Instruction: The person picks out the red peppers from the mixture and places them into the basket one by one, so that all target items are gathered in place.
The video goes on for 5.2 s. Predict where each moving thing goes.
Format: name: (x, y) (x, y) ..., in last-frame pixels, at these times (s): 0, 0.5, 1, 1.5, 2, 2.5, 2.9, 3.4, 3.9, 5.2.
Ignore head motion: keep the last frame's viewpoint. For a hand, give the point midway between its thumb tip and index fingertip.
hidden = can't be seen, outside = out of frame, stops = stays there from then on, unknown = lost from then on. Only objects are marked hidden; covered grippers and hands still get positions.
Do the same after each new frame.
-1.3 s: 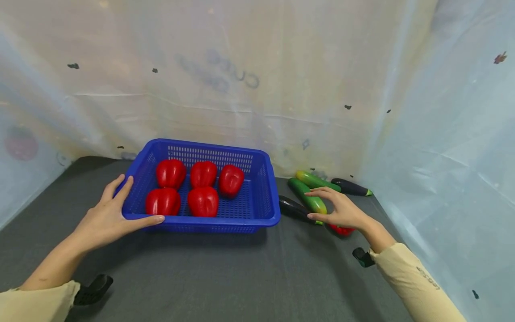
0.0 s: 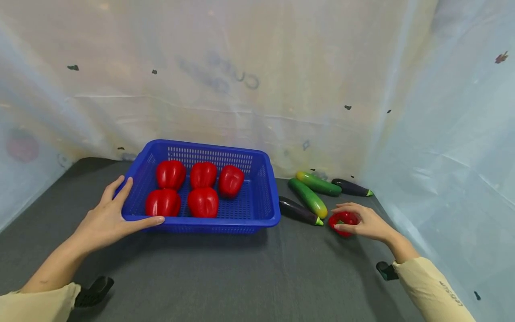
red bell pepper: (343, 224) (345, 223) (343, 227) (337, 232) (333, 232) (332, 232) (331, 231) (330, 218) (331, 212) (301, 197)
right hand: (332, 220) (336, 220) (341, 223) (334, 231) (330, 235) (328, 234) (327, 232) (329, 220) (330, 213) (300, 199)

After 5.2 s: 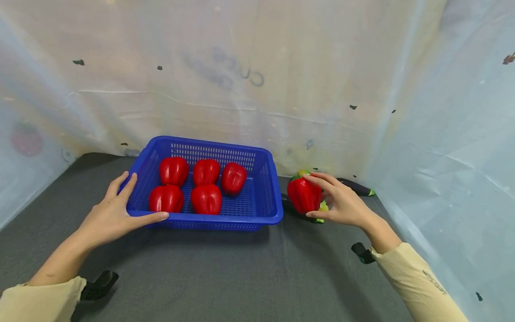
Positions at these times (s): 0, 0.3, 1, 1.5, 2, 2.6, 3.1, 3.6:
red bell pepper: (305, 195) (297, 192) (276, 183) (263, 184) (254, 190) (245, 200) (239, 203) (237, 203)
right hand: (303, 197) (295, 193) (273, 184) (258, 184) (247, 190) (238, 200) (232, 204) (229, 202)

